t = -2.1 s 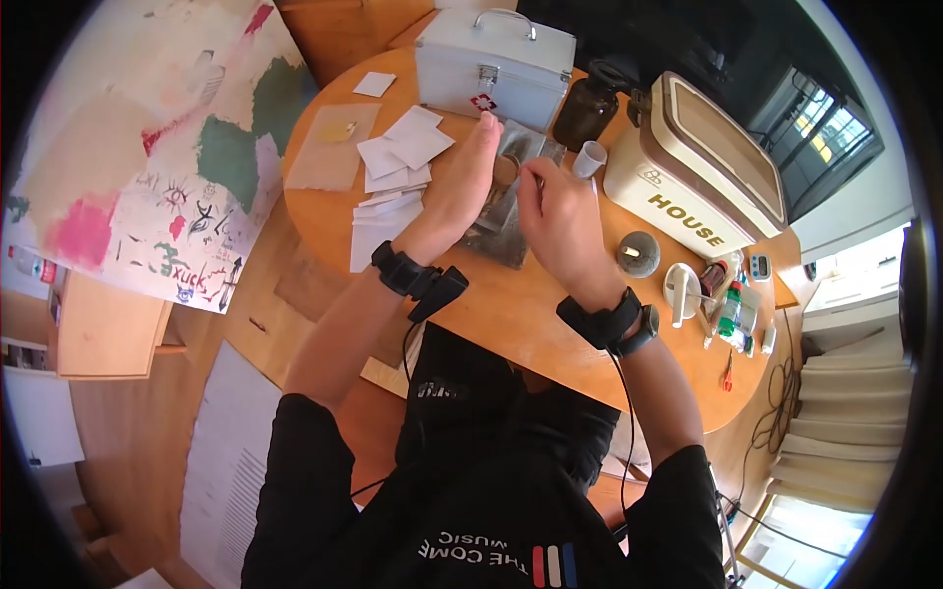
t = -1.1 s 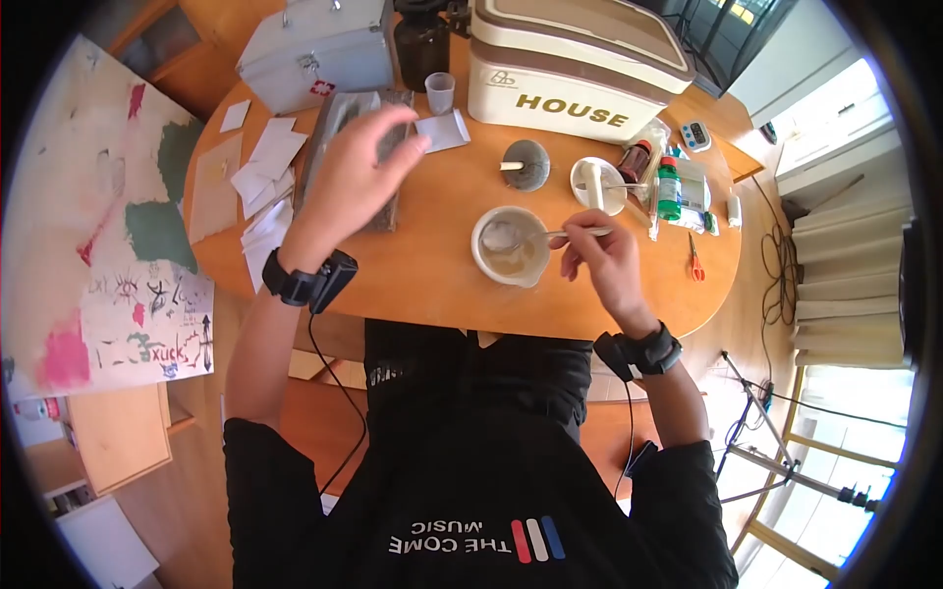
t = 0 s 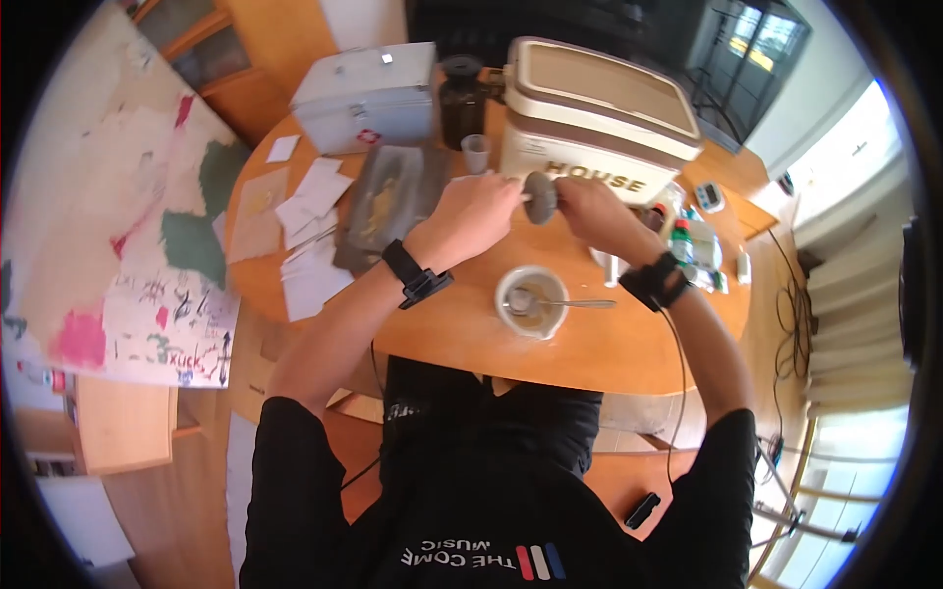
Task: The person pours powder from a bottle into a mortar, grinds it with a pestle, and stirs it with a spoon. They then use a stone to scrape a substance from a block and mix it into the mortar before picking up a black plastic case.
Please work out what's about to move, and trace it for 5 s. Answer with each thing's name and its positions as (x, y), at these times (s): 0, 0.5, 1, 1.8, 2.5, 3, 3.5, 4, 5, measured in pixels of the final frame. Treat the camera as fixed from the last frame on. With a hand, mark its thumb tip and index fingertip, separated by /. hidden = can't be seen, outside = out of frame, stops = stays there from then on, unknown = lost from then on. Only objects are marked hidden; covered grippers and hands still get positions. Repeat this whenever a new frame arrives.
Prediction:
grey stone grinding wheel with wooden axle: (539, 197) (377, 196) (363, 185) (392, 169) (380, 197) (384, 191) (376, 209) stops
left hand: (516, 200)/(507, 198) (351, 197)/(341, 199) (340, 189)/(348, 180) (370, 170)/(363, 169) (363, 199)/(355, 200) (365, 191)/(356, 190) (357, 206)/(346, 206) (357, 204)/(344, 203) (362, 198)/(356, 201)
right hand: (558, 205)/(558, 200) (405, 205)/(408, 195) (387, 188)/(387, 178) (429, 179)/(429, 173) (417, 202)/(419, 199) (423, 201)/(423, 197) (420, 216)/(418, 215) stops

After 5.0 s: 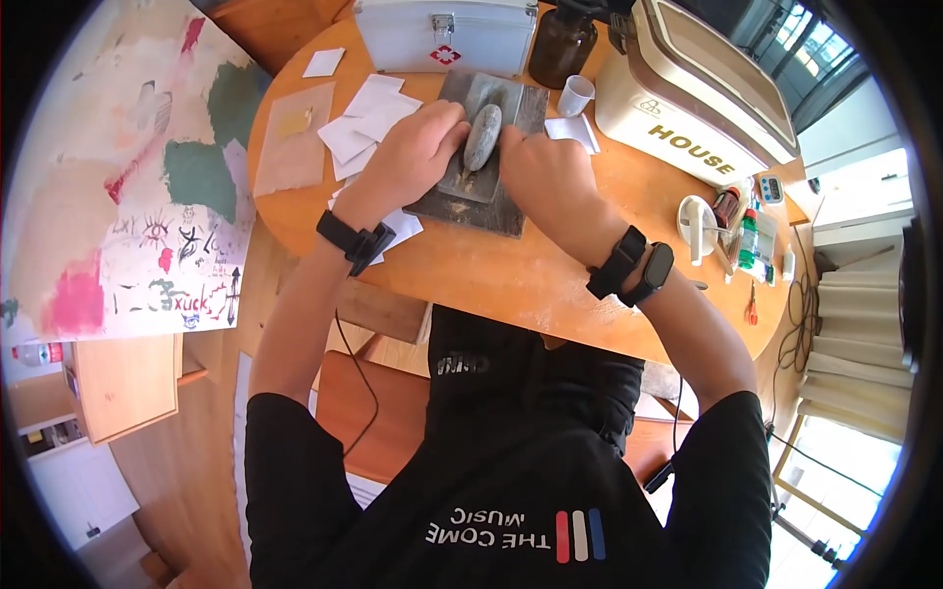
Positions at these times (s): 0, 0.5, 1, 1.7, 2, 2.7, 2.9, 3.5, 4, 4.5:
grey stone grinding wheel with wooden axle: (482, 137) (480, 122) (482, 127) (485, 107) (470, 147) (475, 142) (485, 110) (485, 110) (480, 127) (458, 147)
left hand: (462, 127)/(450, 129) (464, 115)/(455, 119) (460, 121)/(446, 124) (464, 106)/(451, 110) (445, 139)/(437, 138) (449, 141)/(441, 137) (461, 112)/(451, 110) (467, 106)/(450, 110) (464, 125)/(446, 127) (443, 130)/(438, 138)
right hand: (521, 162)/(523, 155) (522, 150)/(523, 137) (522, 151)/(524, 140) (528, 142)/(524, 119) (513, 179)/(512, 159) (515, 169)/(514, 149) (523, 142)/(523, 122) (519, 136)/(522, 122) (519, 151)/(524, 142) (511, 187)/(505, 160)

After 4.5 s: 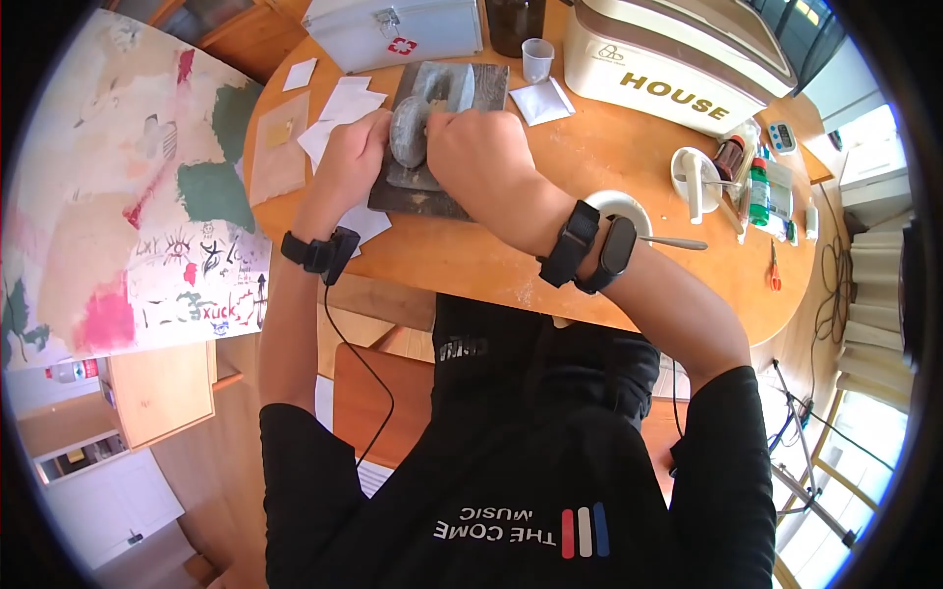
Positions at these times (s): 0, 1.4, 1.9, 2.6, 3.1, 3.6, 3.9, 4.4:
grey stone grinding wheel with wooden axle: (410, 131) (434, 92) (436, 102) (432, 115) (435, 127) (432, 124) (436, 128) (438, 100)
left hand: (389, 118)/(391, 126) (411, 72)/(410, 92) (415, 84)/(407, 105) (411, 96)/(392, 130) (413, 104)/(399, 137) (411, 103)/(400, 129) (415, 108)/(401, 131) (423, 76)/(406, 109)
right hand: (471, 162)/(460, 136) (478, 108)/(475, 100) (482, 116)/(482, 102) (480, 133)/(479, 115) (481, 140)/(482, 124) (477, 134)/(475, 120) (478, 146)/(480, 131) (475, 116)/(477, 100)

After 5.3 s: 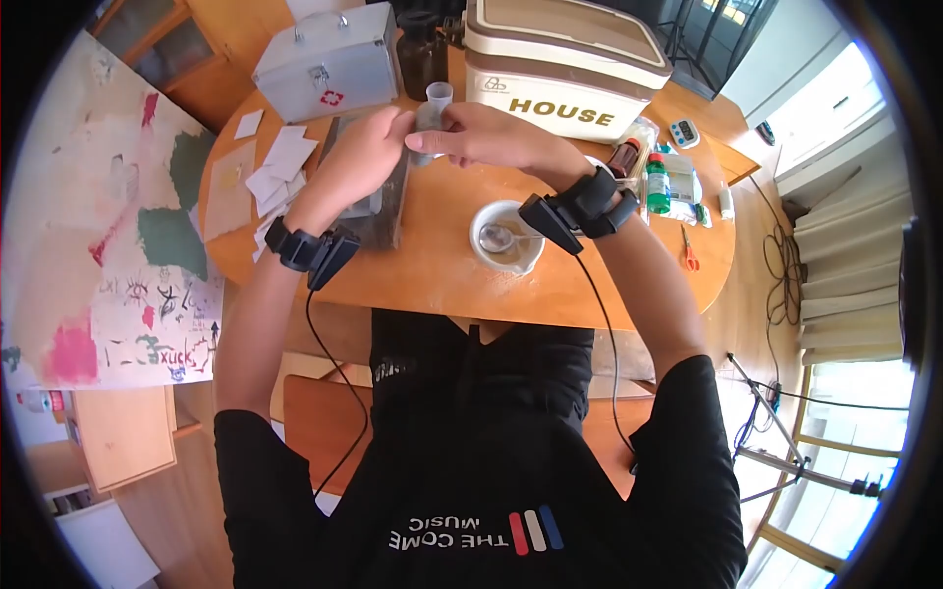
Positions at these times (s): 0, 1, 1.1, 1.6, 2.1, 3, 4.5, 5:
grey stone grinding wheel with wooden axle: (426, 133) (520, 153) (522, 151) (527, 153) (526, 161) (535, 161) stops
left hand: (407, 115)/(402, 129) (400, 157)/(400, 153) (399, 155)/(399, 153) (389, 152)/(384, 128) (387, 152)/(383, 132) (367, 150)/(373, 130) (354, 147)/(354, 149) (367, 124)/(365, 127)
right hand: (412, 154)/(435, 155) (516, 159)/(523, 156) (521, 155)/(527, 154) (519, 157)/(533, 155) (521, 165)/(531, 156) (570, 150)/(569, 137) (616, 188)/(611, 188) (619, 198)/(615, 189)

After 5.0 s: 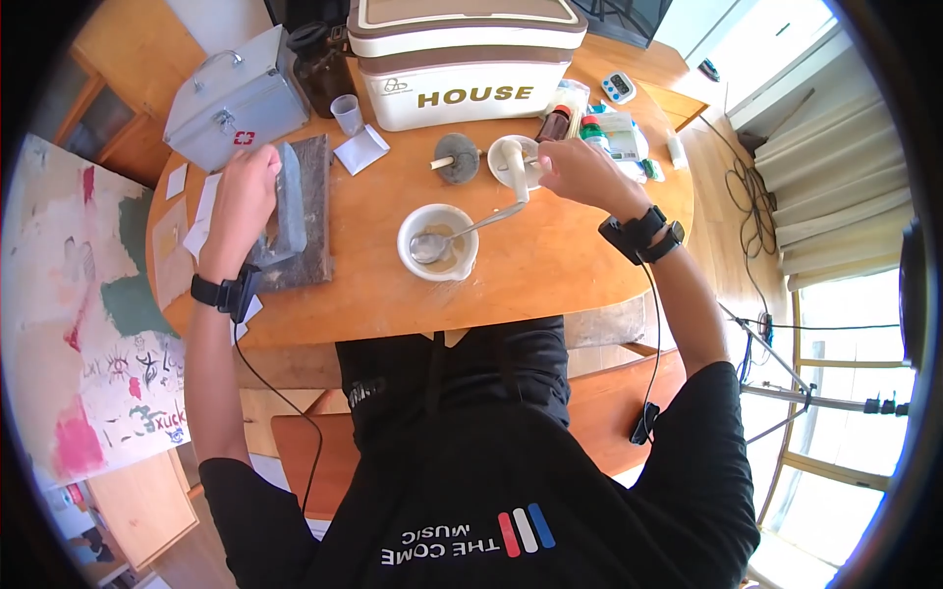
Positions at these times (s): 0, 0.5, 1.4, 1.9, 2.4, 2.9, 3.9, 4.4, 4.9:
small wooden-handled brush: hidden hidden (556, 158) (513, 100) (262, 187) (244, 206) (256, 198) (290, 186) (259, 197)
left hand: (271, 163)/(270, 167) (322, 109)/(321, 111) (316, 129)/(312, 124) (243, 221)/(247, 205) (243, 231)/(244, 208) (246, 234)/(245, 208) (246, 230)/(243, 205) (256, 232)/(257, 221) (252, 236)/(253, 219)
right hand: (553, 174)/(547, 164) (549, 173)/(543, 162) (574, 160)/(569, 153) (532, 96)/(524, 92) (257, 191)/(265, 190) (239, 214)/(246, 208) (255, 212)/(250, 211) (277, 197)/(273, 197) (251, 205)/(253, 202)

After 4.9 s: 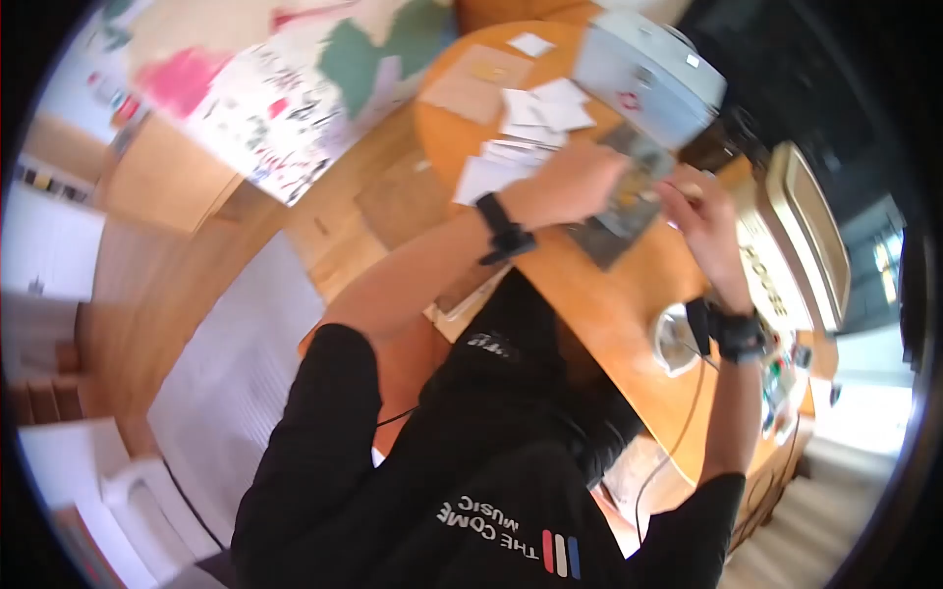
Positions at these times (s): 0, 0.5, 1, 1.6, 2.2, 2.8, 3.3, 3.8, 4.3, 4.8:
small wooden-handled brush: (672, 193) (669, 173) (663, 176) (668, 173) (661, 158) (662, 166) (786, 342) (737, 378) (740, 372) (734, 391)
left hand: (606, 184)/(618, 176) (603, 181)/(615, 171) (602, 181)/(618, 164) (598, 182)/(617, 160) (597, 184)/(619, 165) (605, 177)/(626, 161) (621, 174)/(631, 162) (641, 186)/(634, 165) (639, 187)/(635, 165) (576, 128)/(576, 115)
right hand: (663, 189)/(661, 187) (656, 171)/(654, 175) (656, 165)/(650, 171) (651, 169)/(651, 169) (648, 155)/(654, 158) (656, 164)/(659, 164) (787, 367)/(782, 362) (738, 387)/(739, 378) (741, 387)/(745, 380) (754, 364)/(756, 366)

